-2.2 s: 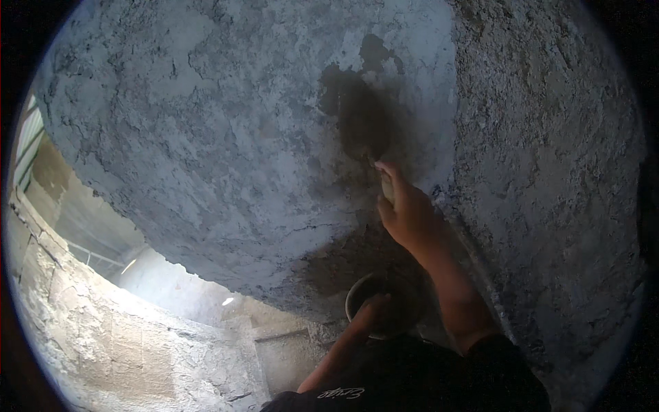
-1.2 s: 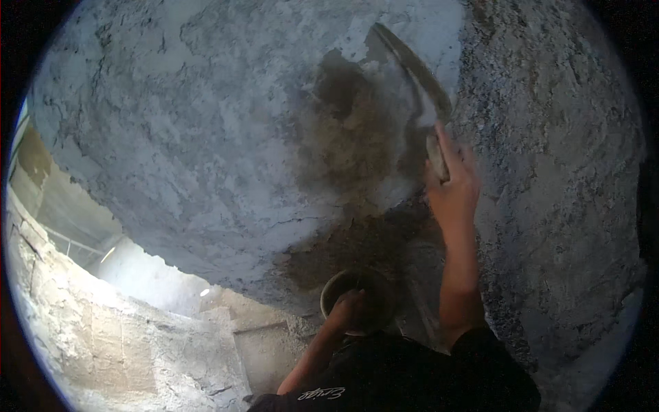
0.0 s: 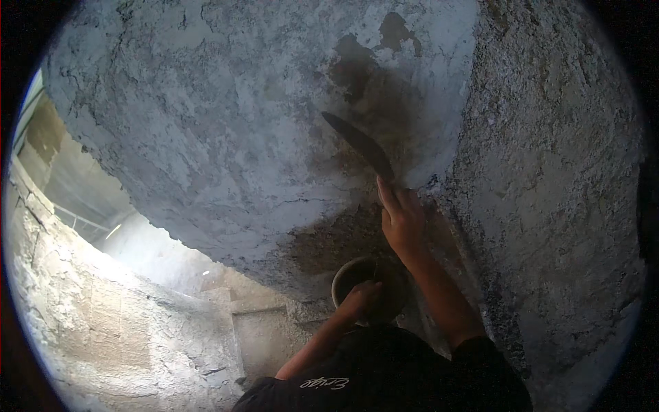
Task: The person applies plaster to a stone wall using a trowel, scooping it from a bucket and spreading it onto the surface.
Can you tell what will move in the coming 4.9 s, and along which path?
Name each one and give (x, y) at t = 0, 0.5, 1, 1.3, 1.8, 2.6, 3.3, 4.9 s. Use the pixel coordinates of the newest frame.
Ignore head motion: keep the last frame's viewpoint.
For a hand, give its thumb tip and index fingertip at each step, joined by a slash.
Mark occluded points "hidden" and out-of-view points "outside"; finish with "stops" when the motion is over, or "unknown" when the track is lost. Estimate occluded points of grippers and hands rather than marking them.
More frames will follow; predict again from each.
trowel with wooden handle: (376, 160) (385, 158) (380, 144) (384, 177) (418, 253) (416, 327) (410, 305) (393, 287)
small plaster bucket: (369, 289) (369, 289) (374, 287) (369, 288) (364, 284) stops
left hand: (377, 287)/(379, 291) (378, 282)/(379, 290) (383, 285)/(384, 288) (376, 290)/(378, 290) (358, 268)/(361, 278) (332, 267)/(336, 272) (361, 280)/(364, 285) (346, 278)/(369, 301)
right hand: (391, 200)/(384, 176) (401, 201)/(392, 176) (396, 187)/(389, 160) (390, 236)/(394, 200) (426, 296)/(432, 267) (435, 341)/(437, 333) (424, 325)/(426, 309) (415, 293)/(411, 283)

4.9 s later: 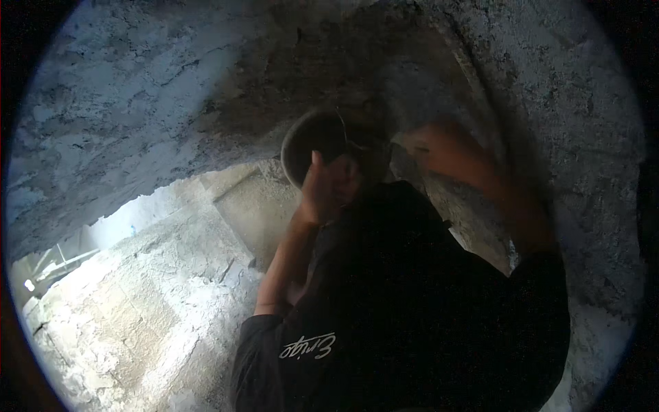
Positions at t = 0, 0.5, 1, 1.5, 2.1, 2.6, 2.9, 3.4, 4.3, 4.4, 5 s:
trowel with wooden handle: (383, 142) (385, 157) (386, 170) (376, 156) (363, 156) (376, 150) (374, 164) (369, 168) (391, 156) (392, 159) (386, 166)
small plaster bucket: (335, 150) (348, 153) (368, 151) (363, 151) (357, 156) (361, 154) (368, 154) (369, 154) (370, 153) (371, 154) (376, 149)
left hand: (309, 150)/(352, 173) (377, 173)/(387, 193) (407, 191)/(408, 181) (405, 191)/(398, 189) (407, 198)/(400, 194) (406, 205)/(395, 200) (400, 196)/(398, 195) (415, 206)/(409, 196) (414, 202)/(402, 202) (415, 202)/(404, 200) (424, 207)/(405, 198)
right hand: (417, 150)/(408, 134) (422, 163)/(419, 150) (401, 181)/(398, 169) (393, 175)/(385, 156) (377, 170)/(375, 153) (389, 168)/(382, 151) (385, 182)/(380, 168) (384, 183)/(378, 168) (420, 169)/(410, 156) (413, 174)/(409, 162) (408, 182)/(400, 169)

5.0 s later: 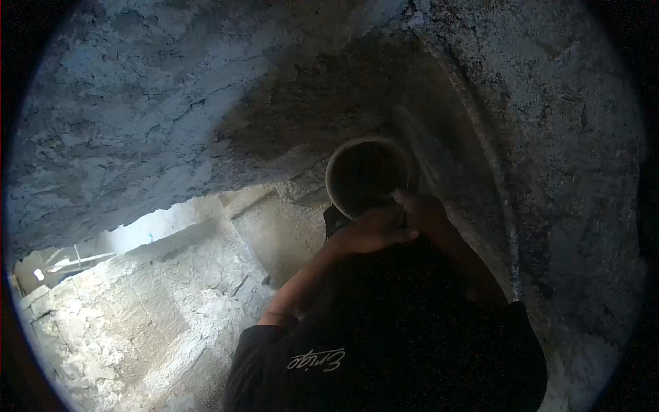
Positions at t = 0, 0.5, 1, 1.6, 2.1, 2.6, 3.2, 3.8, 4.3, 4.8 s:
trowel with wooden handle: (389, 193) (380, 188) (389, 195) (377, 201) (379, 193) (378, 188) (375, 197) (381, 190) (379, 190) (392, 193)
small plaster bucket: (372, 178) (364, 176) (364, 178) (353, 182) (353, 173) (359, 168) (360, 172) (362, 176) stops
left hand: (416, 234)/(401, 225) (413, 235)/(398, 221) (411, 238)/(393, 228) (400, 239)/(388, 229) (399, 233)/(381, 223) (406, 234)/(391, 216) (413, 234)/(403, 217) (411, 237)/(397, 225) (412, 242)/(396, 232) (407, 239)/(389, 231)
right hand: (410, 208)/(404, 196) (391, 207)/(390, 189) (404, 216)/(404, 197) (397, 219)/(387, 202) (403, 205)/(394, 189) (398, 203)/(390, 183) (400, 204)/(400, 188) (404, 205)/(404, 181) (398, 205)/(397, 189) (418, 207)/(406, 196)

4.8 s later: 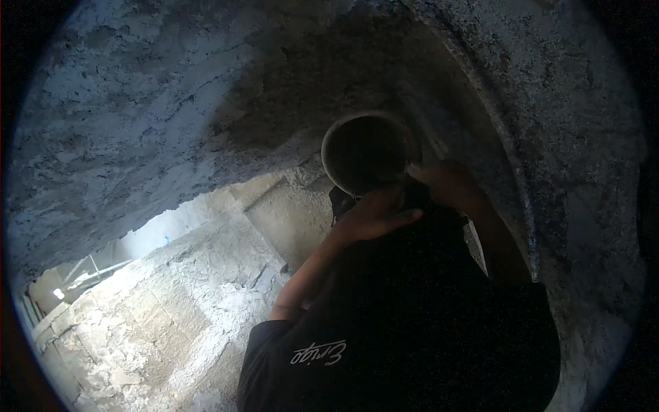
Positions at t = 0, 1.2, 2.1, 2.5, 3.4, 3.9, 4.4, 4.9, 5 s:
trowel with wooden handle: (399, 169) (396, 167) (400, 161) (398, 166) (395, 150) (394, 151) (399, 162) (392, 160) (391, 160)
small plaster bucket: (370, 154) (368, 155) (377, 148) (371, 143) (359, 139) (358, 143) (362, 151) (355, 146) (352, 146)
left hand: (417, 215)/(398, 208) (420, 220)/(398, 210) (426, 214)/(405, 203) (396, 174)/(381, 180) (356, 156)/(355, 157) (345, 156)/(340, 150) (360, 167)/(356, 162) (367, 167)/(361, 175) (371, 171)/(366, 176)
right hand: (427, 181)/(414, 171) (428, 179)/(415, 158) (413, 174)/(409, 159) (415, 184)/(416, 161) (557, 347)/(529, 361) (508, 273)/(481, 261) (522, 327)/(501, 316) (533, 371)/(522, 365) (510, 383)/(494, 380)

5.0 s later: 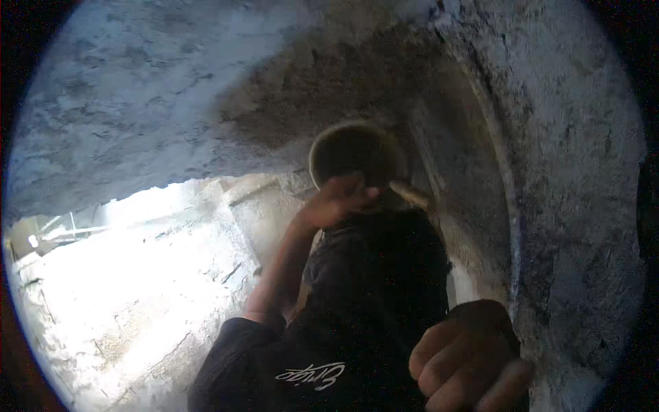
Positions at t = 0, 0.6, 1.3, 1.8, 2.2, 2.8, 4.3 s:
trowel with wooden handle: (393, 186) (409, 191) (403, 193) (406, 187) (400, 182) (413, 182) (400, 176)
small plaster bucket: (357, 165) (379, 168) (373, 169) (377, 165) (368, 162) (380, 160) (362, 155)
left hand: (372, 193)/(365, 197) (377, 185)/(374, 180) (388, 191)/(382, 182) (369, 188)/(361, 189) (359, 181)/(356, 173) (372, 176)/(364, 167) (370, 179)/(367, 179)
right hand: outside (445, 306)/(437, 283) outside outside (397, 390)/(360, 363) outside/(384, 405) (479, 195)/(475, 173)

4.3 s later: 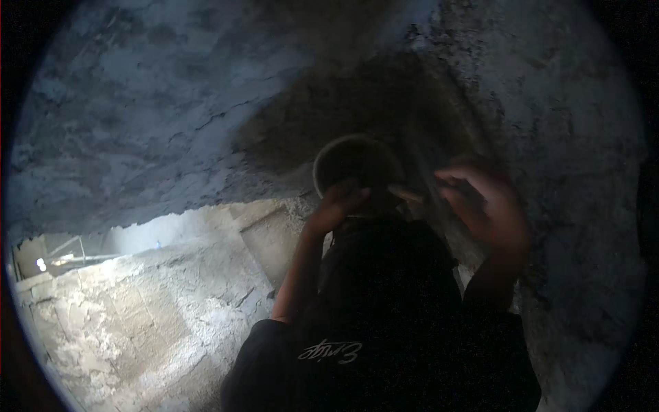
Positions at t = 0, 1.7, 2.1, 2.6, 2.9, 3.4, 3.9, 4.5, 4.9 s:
trowel with wooden handle: (392, 190) (405, 192) (407, 188) (392, 177) (401, 184) (379, 191) (392, 200) (395, 188) (391, 183)
small plaster bucket: (357, 174) (373, 176) (378, 174) (358, 166) (372, 174) (341, 179) (348, 181) (363, 179) (358, 175)
left hand: (366, 194)/(364, 195) (393, 183)/(388, 179) (380, 182)/(377, 181) (382, 183)/(383, 185) (382, 184)/(384, 188) (370, 190)/(373, 188) (381, 194)/(380, 196) (361, 188)/(355, 185) (356, 198)/(352, 188)
right hand: (451, 195)/(445, 177) (420, 309)/(415, 299) (437, 304)/(427, 304) (420, 246)/(414, 259) (448, 266)/(430, 280) (434, 298)/(432, 318) (400, 291)/(385, 301) (380, 327)/(355, 321) (363, 296)/(337, 283)

